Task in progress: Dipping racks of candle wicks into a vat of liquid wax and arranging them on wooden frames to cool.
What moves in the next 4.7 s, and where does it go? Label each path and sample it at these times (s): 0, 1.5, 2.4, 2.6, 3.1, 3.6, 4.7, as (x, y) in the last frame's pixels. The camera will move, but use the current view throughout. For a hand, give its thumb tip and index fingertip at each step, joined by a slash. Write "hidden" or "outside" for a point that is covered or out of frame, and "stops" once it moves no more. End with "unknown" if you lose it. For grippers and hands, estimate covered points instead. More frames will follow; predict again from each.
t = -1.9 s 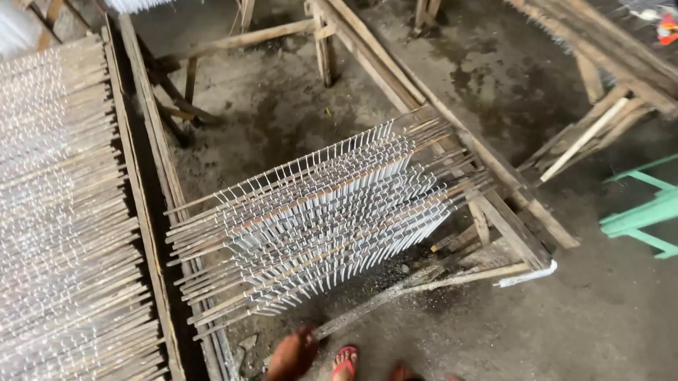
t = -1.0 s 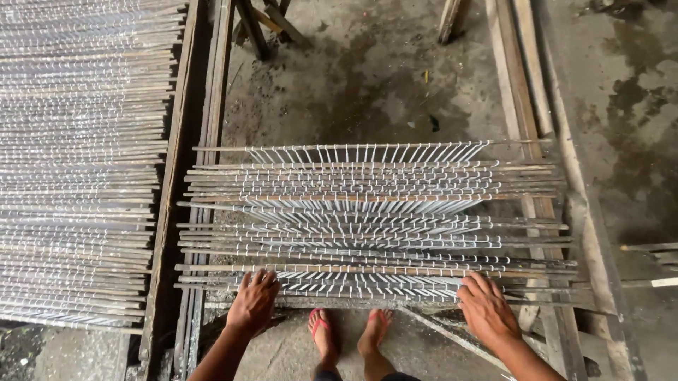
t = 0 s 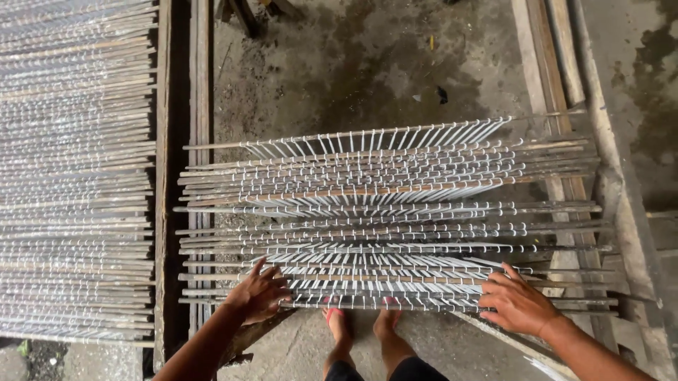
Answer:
bunch of four rods with white candles: (386, 286) outside hidden hidden hidden outside outside
left hand: (280, 311)/(289, 301) outside unknown

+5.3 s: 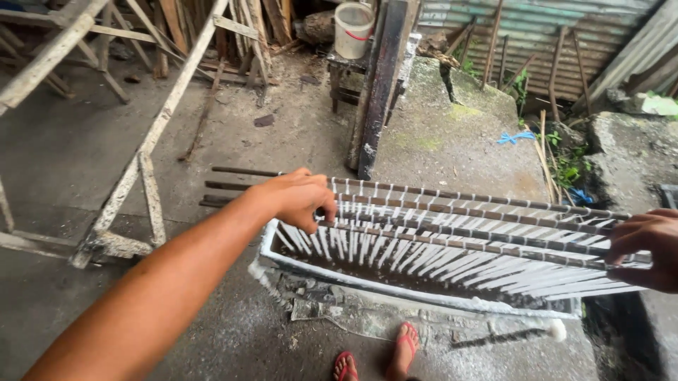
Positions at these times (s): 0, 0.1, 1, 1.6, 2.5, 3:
bunch of four rods with white candles: (461, 219) (462, 218) (484, 200) (498, 170) (442, 229) (425, 248)
left hand: (311, 230)/(326, 226) (312, 230)/(326, 225) (303, 211)/(322, 205) (289, 181)/(312, 176) (320, 232)/(334, 228) (326, 252)/(337, 251)
right hand: (605, 276)/(608, 269) (603, 272)/(611, 267) (653, 261)/(657, 251) outside (558, 274)/(555, 267) (513, 285)/(509, 280)

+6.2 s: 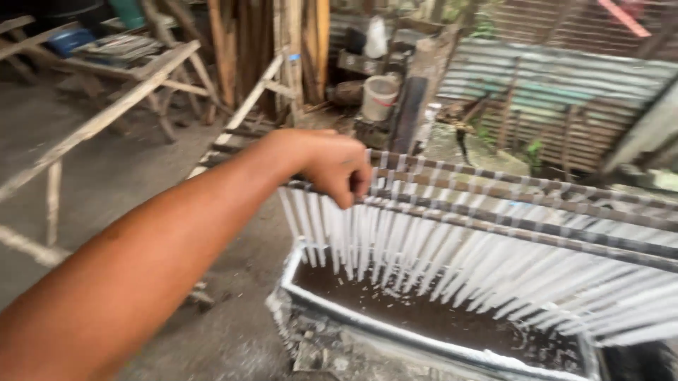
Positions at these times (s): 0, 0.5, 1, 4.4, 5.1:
bunch of four rods with white candles: (503, 210) (480, 252) (443, 292) outside outside
left hand: (348, 206)/(356, 200) (349, 249)/(358, 246) (347, 288)/(353, 286) outside outside

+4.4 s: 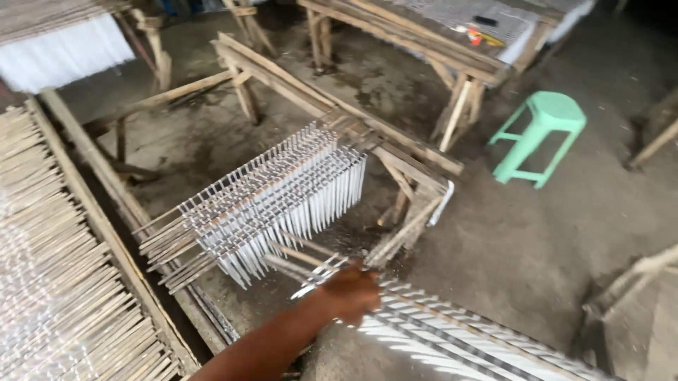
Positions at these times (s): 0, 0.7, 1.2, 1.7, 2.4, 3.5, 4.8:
bunch of four rods with white candles: (450, 330) (363, 246) (346, 259) (341, 230) (341, 230) (341, 230) hidden
bunch of four rods with white candles: (284, 210) (284, 210) (284, 210) (284, 210) (303, 198) (306, 187) outside
left hand: (357, 315)/(357, 313) (309, 310)/(308, 310) (313, 345)/(309, 342) (274, 269)/(264, 255) (252, 264)/(252, 258) (248, 251)/(249, 248) outside
right hand: (639, 378)/(634, 374) (431, 228)/(426, 225) (403, 216)/(402, 215) (356, 187)/(349, 179) (355, 184)/(352, 185) (366, 176)/(366, 173) unknown

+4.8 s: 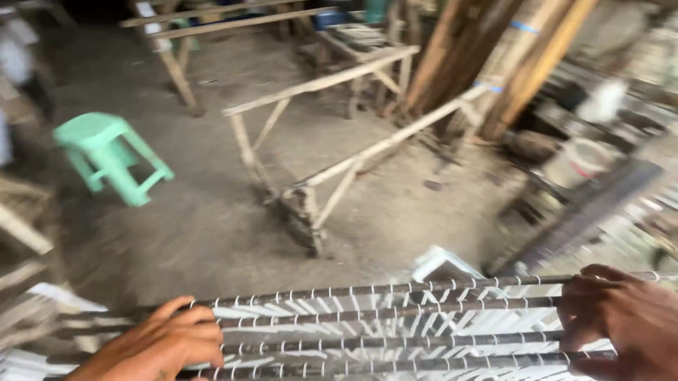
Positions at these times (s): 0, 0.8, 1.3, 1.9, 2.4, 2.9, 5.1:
bunch of four rods with white candles: (392, 330) outside outside outside (654, 344) (598, 355) outside
left hand: (179, 356)/(221, 363) (491, 248)/(499, 250) (506, 256)/(513, 260) (495, 267)/(497, 269) (476, 284)/(481, 288) (451, 306)/(456, 304) (525, 232)/(531, 235)
right hand: (566, 368)/(573, 362) outside outside outside outside outside unknown

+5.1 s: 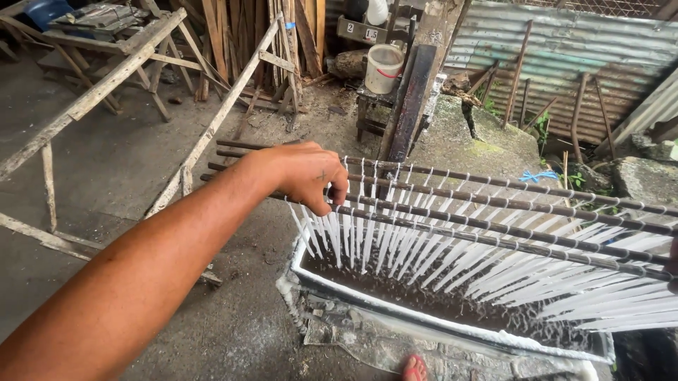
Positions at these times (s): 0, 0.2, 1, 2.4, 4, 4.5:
bunch of four rods with white candles: (482, 212) (482, 215) (462, 225) (452, 256) (471, 213) (489, 179)
left hand: (325, 213)/(334, 209) (316, 211)/(332, 210) (326, 227)/(329, 228) (335, 249)/(341, 248) (327, 215)/(336, 210) (324, 179)/(333, 175)

